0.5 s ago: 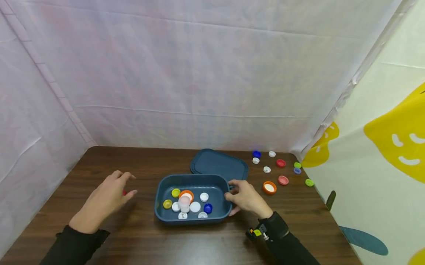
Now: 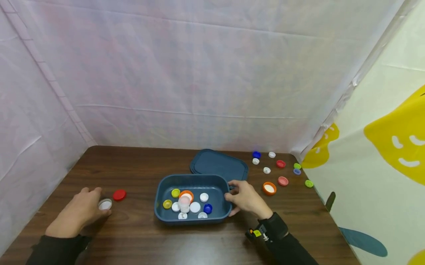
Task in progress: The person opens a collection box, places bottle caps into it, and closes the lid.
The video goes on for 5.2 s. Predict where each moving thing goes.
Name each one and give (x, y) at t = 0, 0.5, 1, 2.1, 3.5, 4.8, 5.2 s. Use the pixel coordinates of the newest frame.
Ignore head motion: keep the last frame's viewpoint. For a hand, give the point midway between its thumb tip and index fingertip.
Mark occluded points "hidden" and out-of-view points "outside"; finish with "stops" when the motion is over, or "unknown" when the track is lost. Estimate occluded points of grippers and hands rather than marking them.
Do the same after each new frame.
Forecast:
wide white cap with gray rim: (105, 205) (105, 204) (106, 200) (184, 191) (198, 207) stops
left hand: (106, 204) (103, 207) (106, 201) (186, 193) (183, 192) (130, 194) (126, 194)

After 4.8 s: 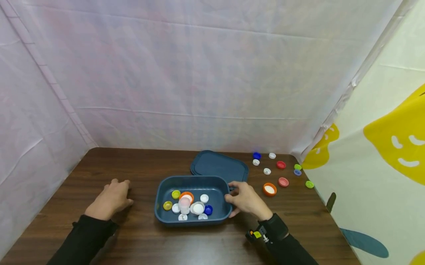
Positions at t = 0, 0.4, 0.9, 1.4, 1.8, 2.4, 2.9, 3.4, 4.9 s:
red cap: hidden (128, 195) (131, 193) (151, 186) (180, 188) (212, 208) stops
left hand: (130, 195) (126, 195) (131, 192) (154, 187) (184, 192) (214, 204) (205, 197) (180, 186) (164, 185)
right hand: (224, 192) (224, 192) (224, 192) (224, 192) (224, 192) (224, 192) (224, 192) (224, 192) (245, 175)

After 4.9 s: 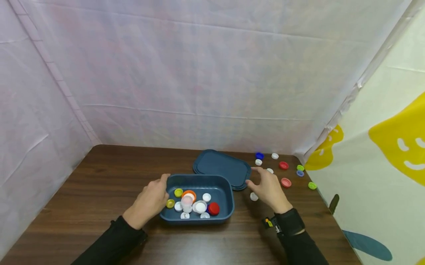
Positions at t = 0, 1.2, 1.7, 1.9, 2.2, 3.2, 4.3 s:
orange cap with white liner: hidden (269, 187) (261, 181) (254, 180) (230, 186) (217, 200) (217, 200)
right hand: (247, 175) (266, 186) (256, 179) (249, 179) (224, 186) (224, 186) (246, 192)

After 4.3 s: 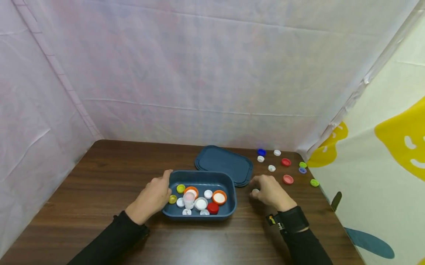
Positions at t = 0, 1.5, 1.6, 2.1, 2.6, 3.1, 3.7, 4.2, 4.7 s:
small white cap: (255, 193) (232, 181) (227, 184) (220, 193) stops
small white cap: (272, 168) (272, 168) (272, 168) (272, 168) (272, 168) (271, 168) (270, 168) (269, 169) (255, 168)
right hand: (248, 190) (227, 183) (221, 185) (216, 187) (231, 169) (253, 160) (264, 166) (264, 168) (250, 166)

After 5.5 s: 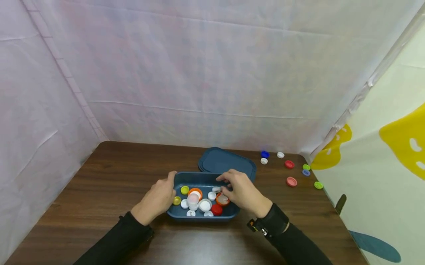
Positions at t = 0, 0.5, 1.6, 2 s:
right hand: (217, 185) (223, 179) (260, 158) unknown

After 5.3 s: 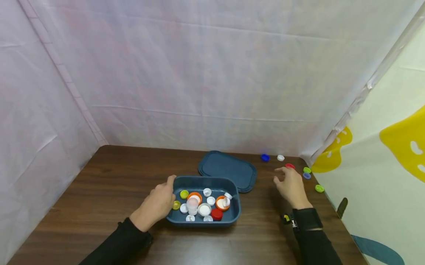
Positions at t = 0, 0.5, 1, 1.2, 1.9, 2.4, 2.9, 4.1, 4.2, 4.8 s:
coral pink cap: hidden hidden (286, 183) (284, 184) (271, 178) (249, 182) (221, 206) stops
right hand: (273, 174) (280, 180) (281, 183) (280, 183) (266, 178) (242, 182) (218, 199) (274, 173) (279, 174) (304, 181)

